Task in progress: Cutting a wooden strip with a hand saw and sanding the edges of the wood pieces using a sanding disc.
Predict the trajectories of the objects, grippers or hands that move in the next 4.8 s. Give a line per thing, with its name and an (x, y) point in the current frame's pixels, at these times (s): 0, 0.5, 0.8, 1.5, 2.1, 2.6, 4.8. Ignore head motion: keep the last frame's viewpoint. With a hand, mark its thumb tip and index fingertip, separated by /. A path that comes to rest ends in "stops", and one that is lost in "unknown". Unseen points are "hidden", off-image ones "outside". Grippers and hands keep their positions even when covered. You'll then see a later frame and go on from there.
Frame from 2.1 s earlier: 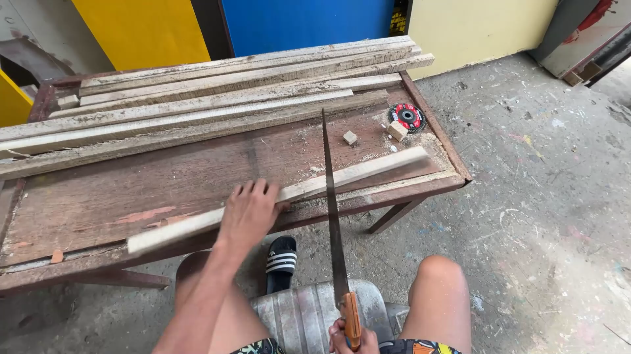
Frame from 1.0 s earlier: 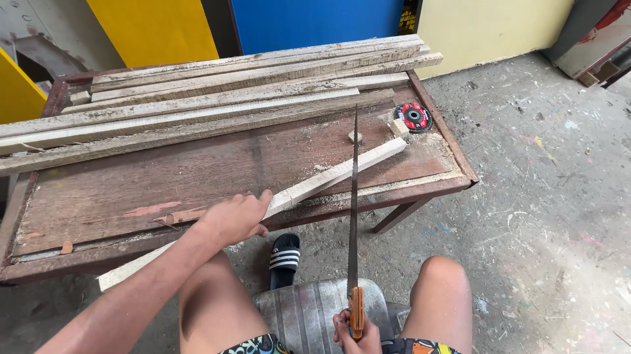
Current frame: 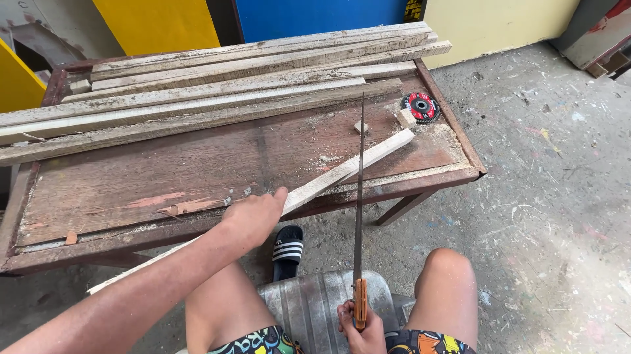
hand saw with orange and blue handle: (359, 224) (360, 225) (359, 226) (358, 226) (355, 225) (391, 238) (413, 231)
pale wooden strip: (271, 210) (268, 213) (270, 210) (284, 209) (320, 232) (308, 228) hidden
left hand: (246, 225)/(272, 210) (248, 223)/(272, 209) (250, 224)/(272, 205) (284, 217)/(294, 199) (307, 264)/(307, 274) (278, 288)/(269, 273) unknown
right hand: (341, 307)/(344, 309) (342, 305)/(343, 308) (342, 305)/(343, 309) (343, 304)/(342, 308) (341, 306)/(342, 313) (368, 306)/(365, 308) (380, 298)/(373, 304)

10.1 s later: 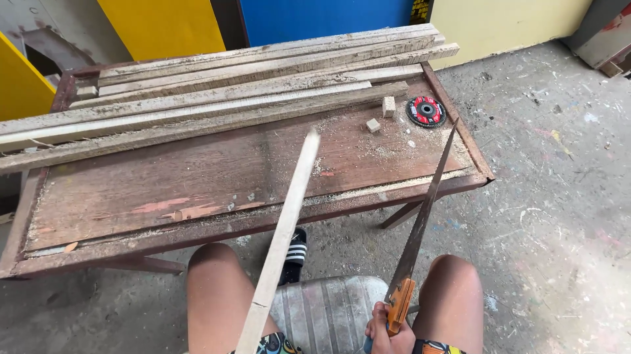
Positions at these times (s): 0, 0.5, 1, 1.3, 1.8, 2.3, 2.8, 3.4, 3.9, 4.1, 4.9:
hand saw with orange and blue handle: (415, 236) (414, 240) (412, 219) (291, 142) (281, 154) (271, 151) (271, 153) (271, 152) (296, 146) (331, 177) (334, 209)
pale wooden strip: hidden hidden (275, 282) (248, 264) (238, 243) (236, 237) (234, 231) (238, 226) (245, 222) (269, 210) (305, 196)
right hand: (379, 302)/(377, 308) (380, 304)/(378, 308) (369, 310)/(370, 313) (320, 228)/(328, 231) (311, 223)/(320, 219) (314, 218)/(319, 205) (314, 215)/(317, 199) (316, 212)/(316, 196) (318, 223)/(327, 221) (349, 258)/(355, 280) (347, 283)/(342, 291)

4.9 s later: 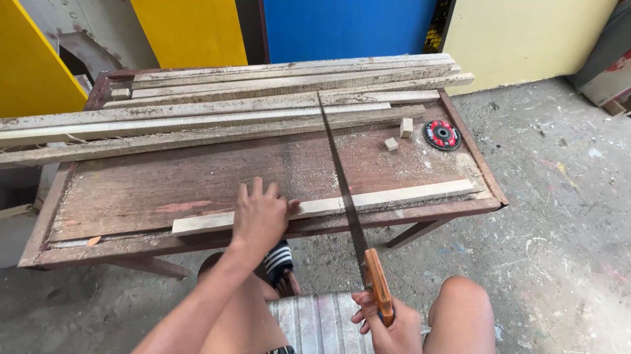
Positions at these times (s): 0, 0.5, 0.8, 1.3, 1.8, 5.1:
hand saw with orange and blue handle: (354, 221) (382, 237) (363, 229) (352, 204) (344, 186) hidden
pale wooden strip: (323, 207) (328, 211) (331, 207) (328, 196) (327, 191) (326, 185)
left hand: (291, 211)/(275, 213) (308, 195)/(301, 201) (303, 191)/(296, 210) (299, 167)/(293, 189) (294, 166)/(293, 183) (320, 171)/(315, 180)
right hand: (364, 295)/(358, 303) (394, 314)/(383, 328) (376, 299)/(364, 313) (369, 268)/(358, 282) (367, 248)/(353, 267) unknown

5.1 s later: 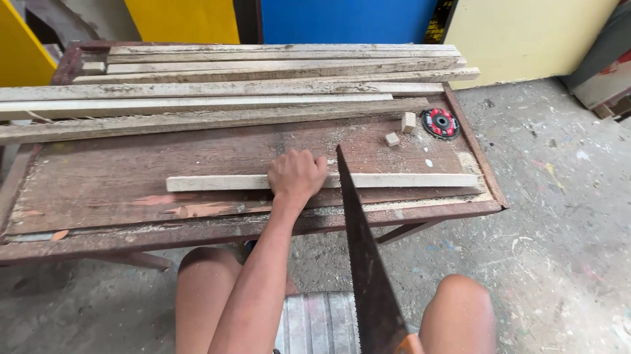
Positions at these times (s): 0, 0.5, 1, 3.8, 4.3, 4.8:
hand saw with orange and blue handle: hidden hidden (409, 198) (359, 139) stops
pale wooden strip: (320, 181) (324, 179) (291, 206) (150, 234) (232, 319) (307, 321)
left hand: (315, 165)/(309, 175) (313, 164)/(307, 174) (283, 184)/(278, 202) (124, 181)/(165, 196) (217, 271)/(261, 304) (280, 294)/(329, 303)

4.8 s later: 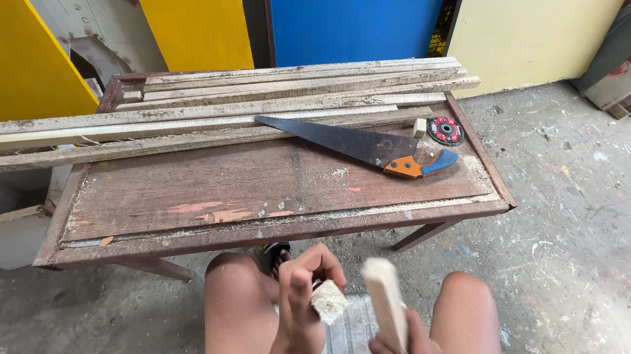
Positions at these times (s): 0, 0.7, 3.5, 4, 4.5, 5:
pale wooden strip: (324, 300) (324, 293) (354, 274) (373, 286) (357, 301) (358, 308)
short pale cut wood piece: (388, 310) (338, 197) stops
red and black sanding disc: (446, 130) (446, 130) hidden (504, 315) (422, 304) (430, 294)
left hand: (301, 272)/(343, 289) (325, 279)/(340, 291) (359, 264)/(359, 285) (385, 270)/(386, 292) (370, 289)/(377, 303) (371, 295)/(379, 308)
right hand: (379, 338)/(394, 315) (397, 135)/(395, 127) outside (515, 353)/(494, 293) (402, 351)/(395, 299) (405, 329)/(404, 282)

